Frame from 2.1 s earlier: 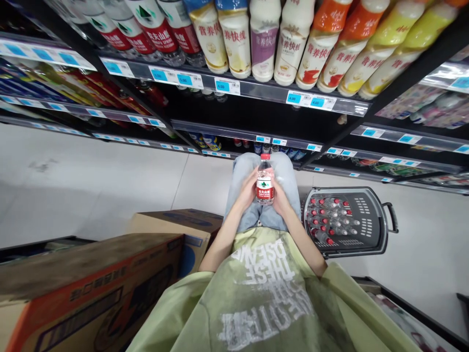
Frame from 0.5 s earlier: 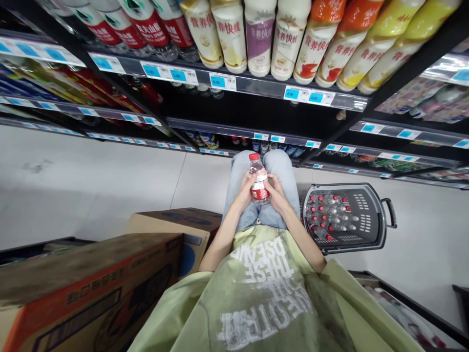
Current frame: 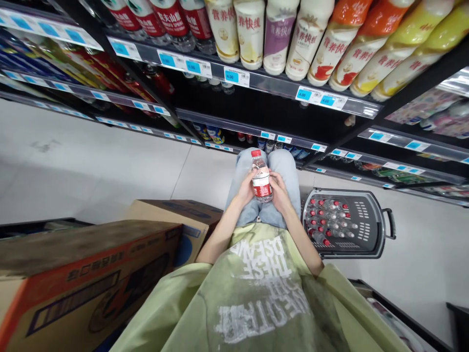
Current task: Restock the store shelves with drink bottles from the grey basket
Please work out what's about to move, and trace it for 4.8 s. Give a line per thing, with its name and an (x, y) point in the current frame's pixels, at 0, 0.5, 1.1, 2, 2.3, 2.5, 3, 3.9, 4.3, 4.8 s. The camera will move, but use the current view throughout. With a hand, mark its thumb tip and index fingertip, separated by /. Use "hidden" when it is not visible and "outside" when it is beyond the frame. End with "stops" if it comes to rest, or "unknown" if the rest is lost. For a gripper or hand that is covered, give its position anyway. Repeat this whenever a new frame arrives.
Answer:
right hand: (267, 178)/(269, 176) (267, 178)/(269, 175) (267, 179)/(268, 175) (266, 182)/(268, 176) (266, 181)/(267, 175) (267, 181)/(268, 175) (267, 181)/(267, 175) (267, 179)/(268, 176) (267, 179)/(269, 178) (268, 184)/(274, 185)

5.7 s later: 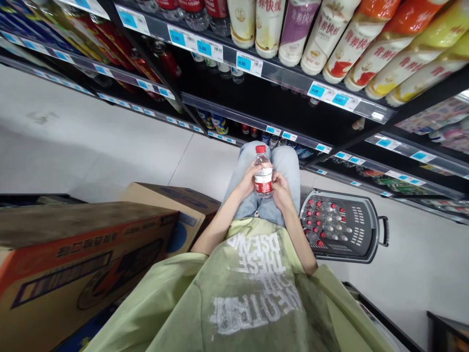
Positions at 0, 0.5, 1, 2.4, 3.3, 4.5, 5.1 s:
left hand: (262, 166)/(265, 162) (259, 167)/(265, 162) (247, 157)/(258, 156) (252, 161)/(256, 156) (254, 168)/(255, 160) unknown
right hand: (270, 186)/(275, 181) (270, 185)/(274, 179) (268, 173)/(256, 187) (251, 195)/(259, 179) (252, 207)/(256, 201) stops

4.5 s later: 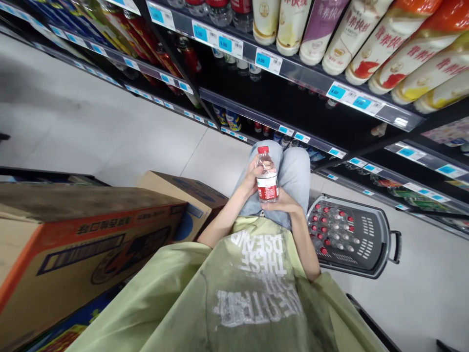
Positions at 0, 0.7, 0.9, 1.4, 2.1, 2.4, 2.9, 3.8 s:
small water bottle with red cap and red-white label: (267, 178) (266, 177) (265, 178) (263, 178) (266, 189) (273, 185) (275, 182) (269, 179)
right hand: (260, 208)/(265, 202) (259, 205)/(265, 201) (258, 203)/(264, 200) (261, 197)/(268, 187) (259, 218)/(262, 204) (261, 209)/(268, 200) (264, 200)/(274, 192) (261, 198)/(271, 191)

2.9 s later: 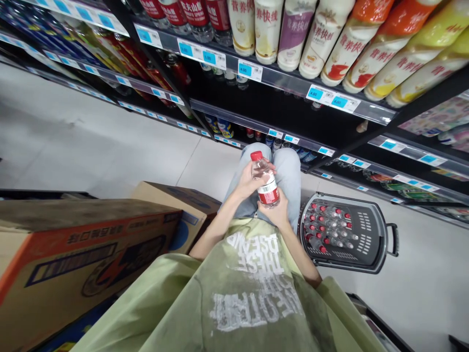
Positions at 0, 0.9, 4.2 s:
small water bottle with red cap and red-white label: (265, 182) (260, 180) (277, 175)
left hand: (272, 176)/(267, 162) (263, 175)/(259, 166) (246, 169)/(236, 144)
right hand: (257, 200)/(266, 192) (254, 199)/(264, 192) (260, 190)/(269, 186)

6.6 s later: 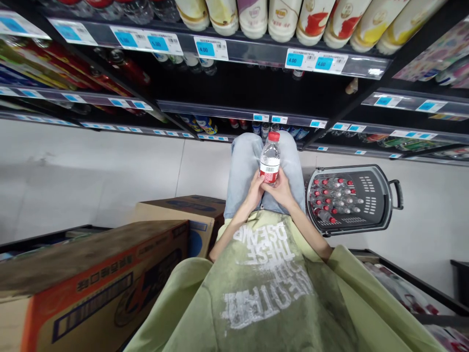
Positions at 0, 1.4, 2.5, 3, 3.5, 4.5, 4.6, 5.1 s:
small water bottle with red cap and red-white label: (270, 161) (269, 161) (269, 161) (269, 163) (269, 168) (264, 174) (265, 173) (279, 187)
left hand: (265, 175)/(267, 168) (264, 177)/(267, 169) (264, 174)/(266, 170) (264, 175)/(268, 169) (263, 180)/(267, 176) (254, 159)/(270, 161) (255, 160)/(270, 160) (285, 172)/(284, 171)
right hand: (259, 183)/(266, 165) (258, 181)/(267, 168) (259, 182)/(266, 169) (260, 184)/(266, 170) (258, 190)/(266, 177) (264, 192)/(272, 183) (264, 192)/(274, 182) (279, 207)/(279, 201)

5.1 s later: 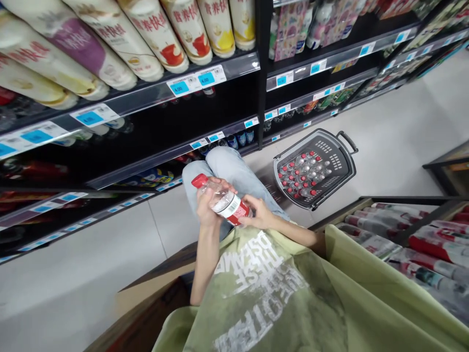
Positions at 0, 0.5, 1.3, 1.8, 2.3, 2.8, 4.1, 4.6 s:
small water bottle with red cap and red-white label: (224, 201) (262, 219) (326, 174) (320, 180) (319, 184) (315, 183) (307, 189) hidden
left hand: (211, 189)/(218, 186) (275, 209)/(273, 207) (244, 188)/(249, 185) (247, 187)/(250, 186) (247, 187)/(250, 186) (248, 186)/(250, 185) (247, 191)/(253, 188) (238, 201)/(239, 197)
right hand: (236, 217)/(240, 210) (259, 198)/(266, 200) (338, 170)/(339, 175) (323, 177)/(325, 177) (322, 184)/(322, 181) (322, 183)/(319, 181) (305, 185)/(306, 187) (253, 168)/(252, 156)

